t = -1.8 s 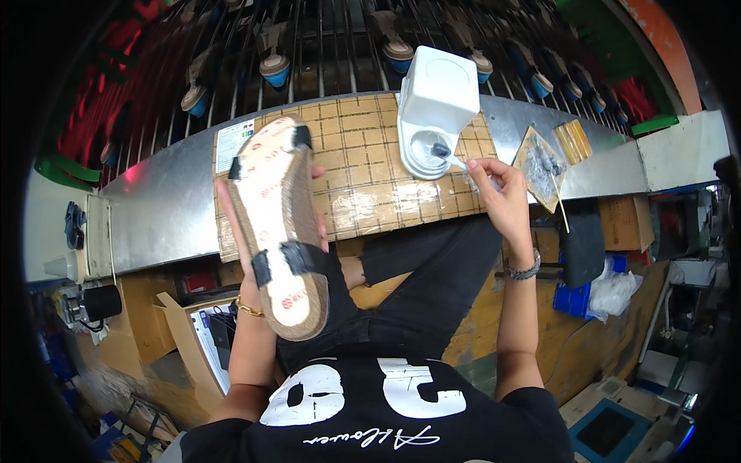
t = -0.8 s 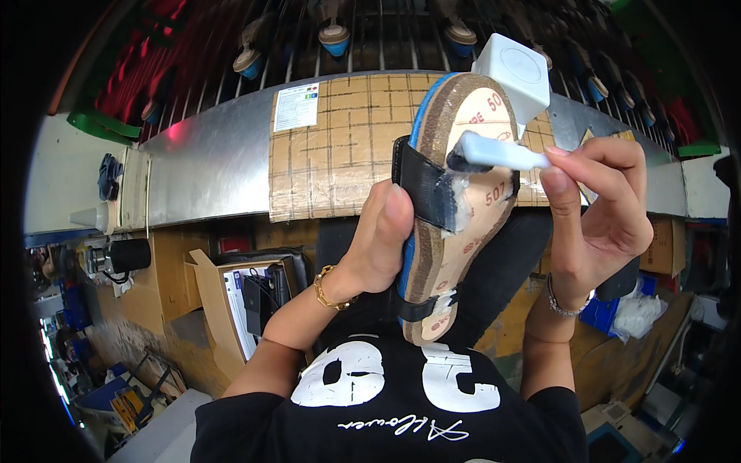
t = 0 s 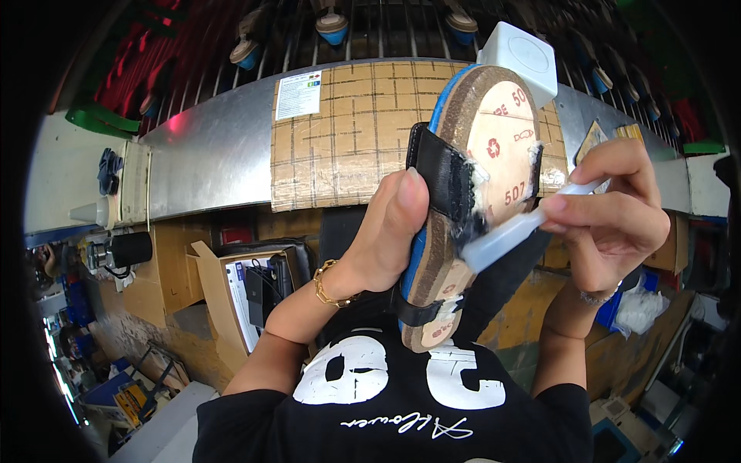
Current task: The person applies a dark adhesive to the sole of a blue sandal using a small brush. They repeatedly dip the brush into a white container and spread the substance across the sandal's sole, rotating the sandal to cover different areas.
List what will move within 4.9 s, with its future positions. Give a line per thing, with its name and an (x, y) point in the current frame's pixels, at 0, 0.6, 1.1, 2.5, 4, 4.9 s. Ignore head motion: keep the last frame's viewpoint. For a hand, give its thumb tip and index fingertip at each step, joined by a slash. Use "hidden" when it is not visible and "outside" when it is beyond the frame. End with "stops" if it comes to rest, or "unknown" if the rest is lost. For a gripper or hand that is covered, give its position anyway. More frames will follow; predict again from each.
small white-handled brush: (515, 231) (487, 159) (510, 147) (475, 258) (459, 282) (468, 271)
blue sandal with black straps: (469, 203) (450, 186) (465, 193) (417, 188) (372, 162) (416, 195)
left hand: (385, 167)/(481, 198) (361, 128)/(467, 132) (385, 127)/(482, 139) (319, 102)/(426, 99) (280, 92)/(381, 77) (358, 85)/(438, 99)
right hand: (537, 227)/(550, 195) (518, 174)/(532, 152) (533, 155)/(547, 132) (513, 261)/(504, 229) (477, 266)/(476, 245) (480, 269)/(479, 247)

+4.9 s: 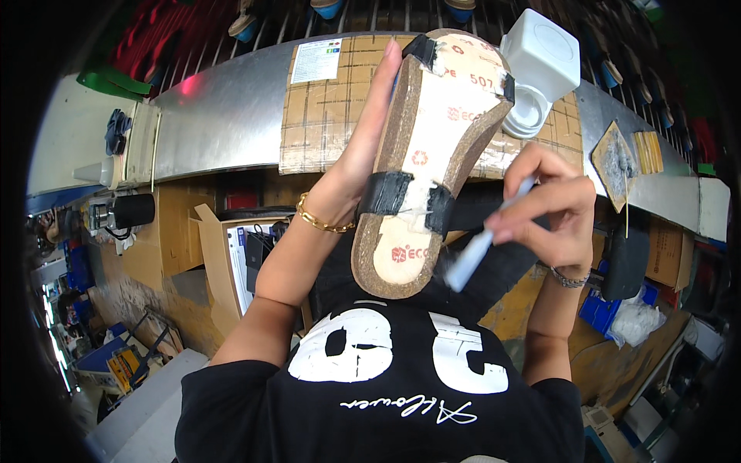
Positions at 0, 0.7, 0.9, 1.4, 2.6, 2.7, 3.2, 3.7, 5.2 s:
small white-handled brush: (478, 247) (529, 110) (488, 125) (514, 123) (539, 127) (540, 121) (519, 141) (548, 144) (521, 174)
blue sandal with black straps: (431, 162) (171, 64) (173, 40) (174, 54) stops
blue sandal with black straps: (242, 24) (242, 24) (242, 24) (243, 26) (378, 132) (403, 161) (460, 177) (479, 180) (461, 149)
left hand: (381, 47)/(461, 72) (167, 66)/(204, 51) (165, 43)/(193, 38) (258, 17)/(239, 13) (429, 139)/(339, 58) (437, 161)/(373, 89) (445, 171)/(404, 109) (436, 179)/(433, 117) (444, 144)/(395, 59)
right hand: (490, 246)/(493, 222) (527, 122)/(530, 110) (505, 133)/(507, 124) (517, 139)/(514, 127) (554, 141)/(548, 141) (557, 135)/(553, 131) (551, 160)/(560, 138) (571, 154)/(585, 134) (548, 180)/(558, 157)

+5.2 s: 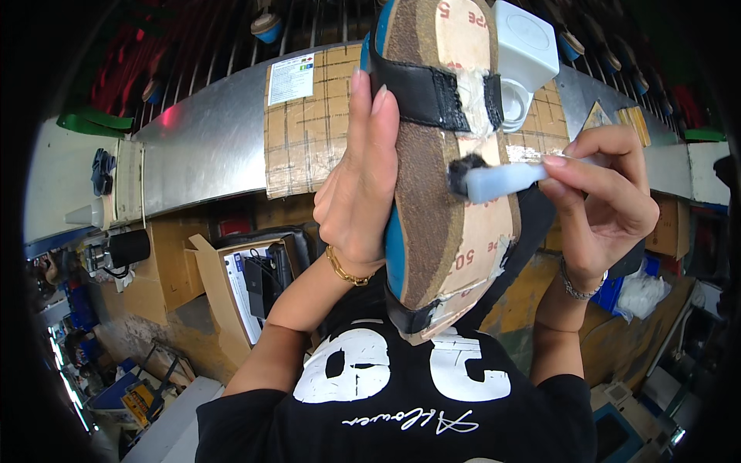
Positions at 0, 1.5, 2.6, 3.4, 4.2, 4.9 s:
small white-handled brush: (509, 177) (487, 144) (457, 207) (440, 275) (469, 234) (441, 171)
blue sandal with black straps: (446, 162) (423, 155) (415, 145) (398, 151) (384, 176) (431, 190)
left hand: (429, 154)/(369, 74) (407, 114)/(351, 56) (396, 104)/(333, 48) (396, 120)/(357, 59) (407, 139)/(374, 73) (424, 155)/(419, 86)
right hand: (538, 180)/(546, 156) (518, 158)/(521, 135) (489, 235)/(490, 210) (476, 249)/(469, 242) (492, 233)/(498, 211) (495, 162)/(490, 135)

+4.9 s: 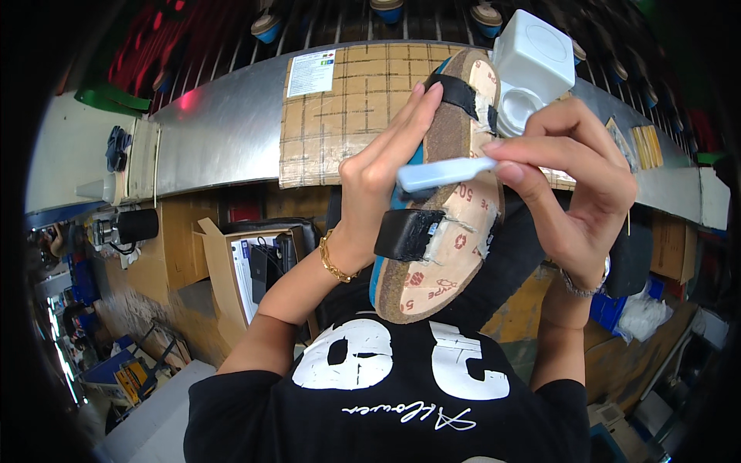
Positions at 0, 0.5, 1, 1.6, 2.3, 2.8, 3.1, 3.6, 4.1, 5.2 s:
small white-handled brush: (454, 171) (539, 122) (542, 123) (514, 129) (514, 157) (488, 124) (491, 137) (478, 197) (483, 113) (485, 249)
blue sandal with black straps: (442, 191) (359, 147) (390, 162) (478, 176) (472, 180) (454, 164) (455, 170) (441, 176) (438, 177) (421, 173)
left hand: (439, 156)/(438, 88) (265, 99)/(375, 72) (320, 104)/(415, 106) (390, 114)/(495, 135) (373, 89)/(494, 112) (356, 84)/(474, 97) (355, 79)/(475, 91) (331, 72)/(467, 81) (338, 67)/(455, 80) (299, 80)/(415, 61)
right hand: (507, 166)/(504, 140) (560, 135)/(561, 128) (557, 136)/(553, 136) (548, 148)/(558, 119) (544, 163)/(548, 136) (530, 147)/(537, 121) (529, 148)/(536, 125) (513, 193)/(514, 168) (518, 149)/(517, 120) (519, 243)/(514, 212)

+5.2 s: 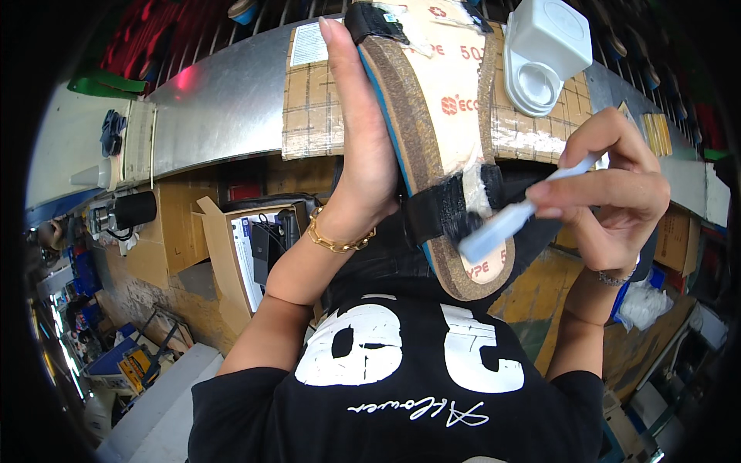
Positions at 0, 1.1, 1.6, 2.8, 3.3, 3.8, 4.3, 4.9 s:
small white-handled brush: (507, 222) (492, 271) (499, 265) (484, 162) (469, 89) (518, 78) (515, 92) (560, 116)
blue sandal with black straps: (438, 139) (398, 112) (431, 139) (439, 124) (423, 117) (196, 53) (173, 53) hidden
blue sandal with black straps: (242, 9) (242, 9) (242, 9) (242, 9) (242, 9) (242, 9) (242, 9) outside
left hand: (303, 36)/(428, 25) (278, 30)/(389, 16) (342, 20)/(454, 26) (337, 9)/(453, 24) (317, 16)/(430, 22) (161, 62)/(191, 37) (153, 70)/(167, 54) outside/(205, 2)
right hand: (542, 217)/(539, 184) (528, 238)/(522, 222) (522, 241)/(525, 233) (521, 162)/(528, 140) (513, 117)/(519, 95) (529, 85)/(525, 81) (523, 94)/(522, 92) (567, 128)/(565, 113)

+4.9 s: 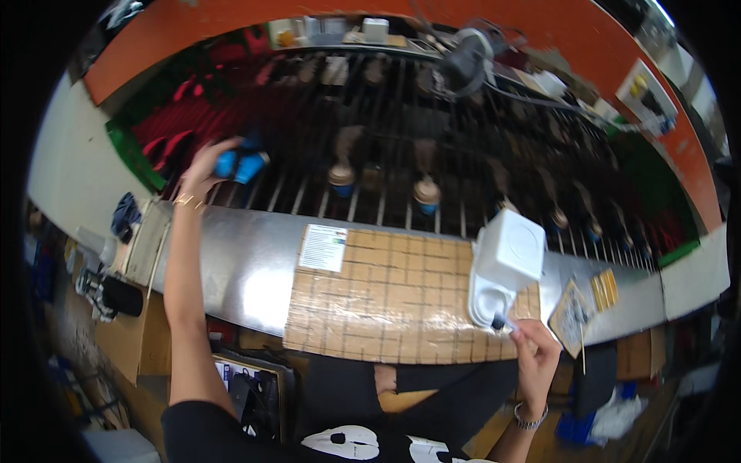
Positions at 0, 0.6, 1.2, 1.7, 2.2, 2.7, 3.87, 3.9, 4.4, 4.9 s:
small white-handled brush: (507, 325) (500, 306) (507, 306) (484, 351) (504, 362) (488, 413) (481, 384) (481, 388) (462, 423) (467, 348)
blue sandal with black straps: (241, 163) (277, 303) (363, 363) (430, 362) (442, 366) (437, 364) (427, 347) (425, 348) (420, 351) (419, 342)
left hand: (237, 144)/(233, 140) (256, 352)/(256, 273) (404, 355)/(365, 306) (425, 353)/(406, 321) (433, 388)/(421, 336) (439, 389)/(427, 335) (438, 371)/(425, 321) (442, 371)/(429, 321) (420, 340)/(385, 301) (426, 333)/(384, 287)
right hand: (512, 333)/(512, 321) (518, 316)/(519, 309) (520, 316)/(515, 314) (508, 358)/(515, 347) (525, 361)/(534, 357) (520, 393)/(526, 377) (505, 382)/(510, 371) (503, 385)/(509, 373) (478, 419)/(487, 407) (489, 365)/(492, 352)

